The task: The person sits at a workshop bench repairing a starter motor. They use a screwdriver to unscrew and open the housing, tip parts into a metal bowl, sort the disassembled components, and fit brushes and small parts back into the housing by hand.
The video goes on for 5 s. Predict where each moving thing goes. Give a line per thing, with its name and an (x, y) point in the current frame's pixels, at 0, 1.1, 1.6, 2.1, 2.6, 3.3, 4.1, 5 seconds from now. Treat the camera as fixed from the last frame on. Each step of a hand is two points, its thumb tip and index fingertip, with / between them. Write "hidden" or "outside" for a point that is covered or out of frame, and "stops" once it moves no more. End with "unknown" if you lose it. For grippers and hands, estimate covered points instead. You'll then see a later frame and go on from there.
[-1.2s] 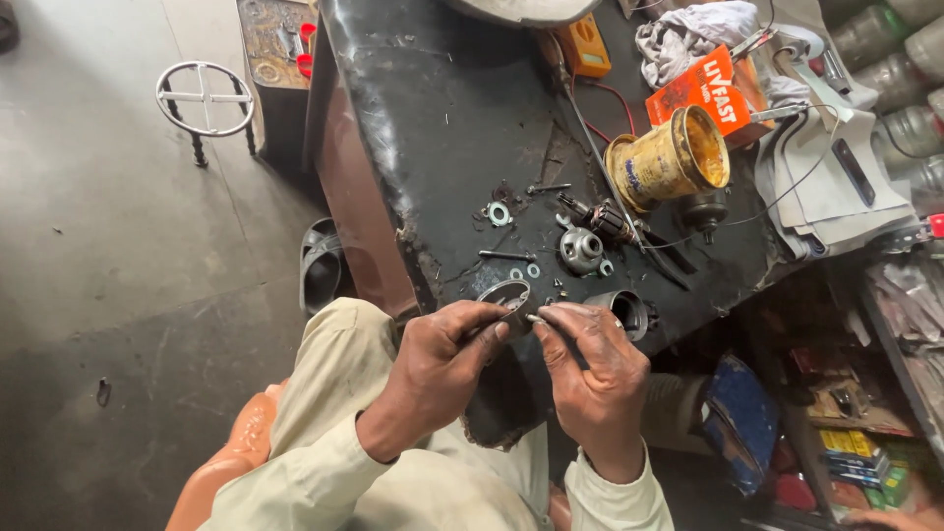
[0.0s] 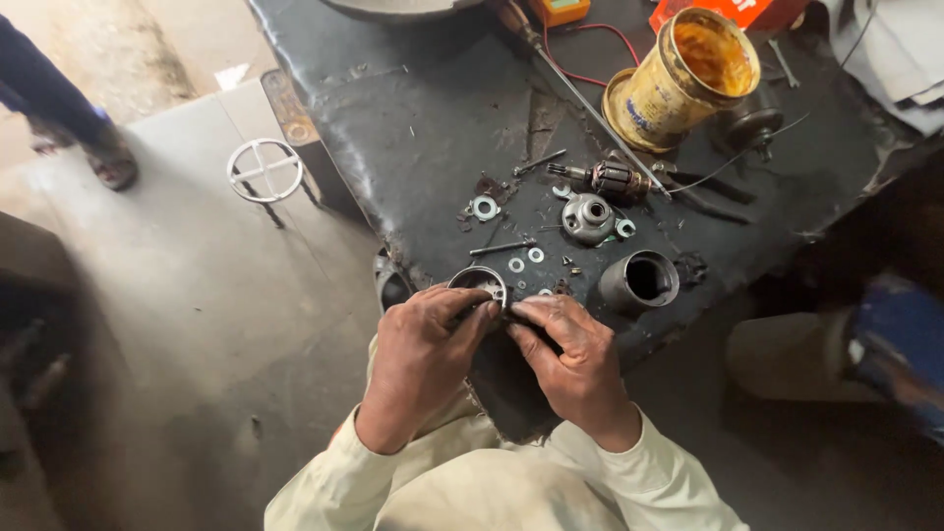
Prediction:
round metal brush-holder end cap: (479, 292) (479, 293) (470, 295) (456, 299) (456, 305) (476, 326) (481, 320) (474, 326)
left hand: (489, 308)/(486, 296) (460, 285)/(452, 269) (452, 282)/(442, 269) (458, 278)/(448, 257) (465, 309)/(471, 271) (475, 313)/(480, 286) (485, 318)/(499, 299) (485, 322)/(496, 299)
right hand: (514, 326)/(516, 306) (515, 324)/(519, 300) (512, 318)/(515, 299) (481, 305)/(477, 278) (476, 302)/(479, 286) (500, 308)/(501, 284) (512, 312)/(508, 289) (501, 323)/(500, 298)

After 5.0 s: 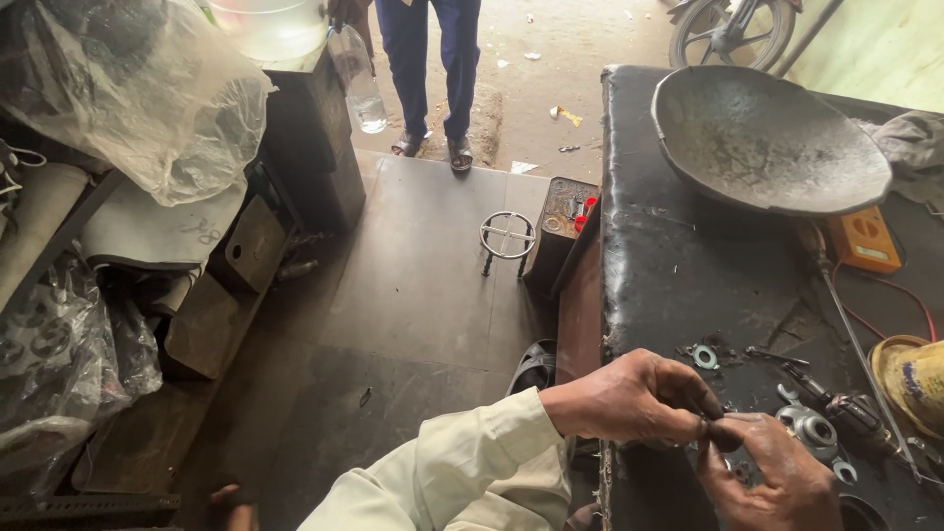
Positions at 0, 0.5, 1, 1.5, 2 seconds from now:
round metal brush-holder end cap: (680, 429) (683, 430) (676, 412) stops
left hand: (702, 428)/(717, 421) (705, 428)/(712, 423) (696, 409)/(705, 393) (695, 411)/(709, 390) (683, 409)/(697, 393)
right hand: (704, 446)/(717, 425) (704, 445)/(718, 424) (704, 429)/(717, 406) (704, 436)/(716, 417) (704, 426)/(715, 410)

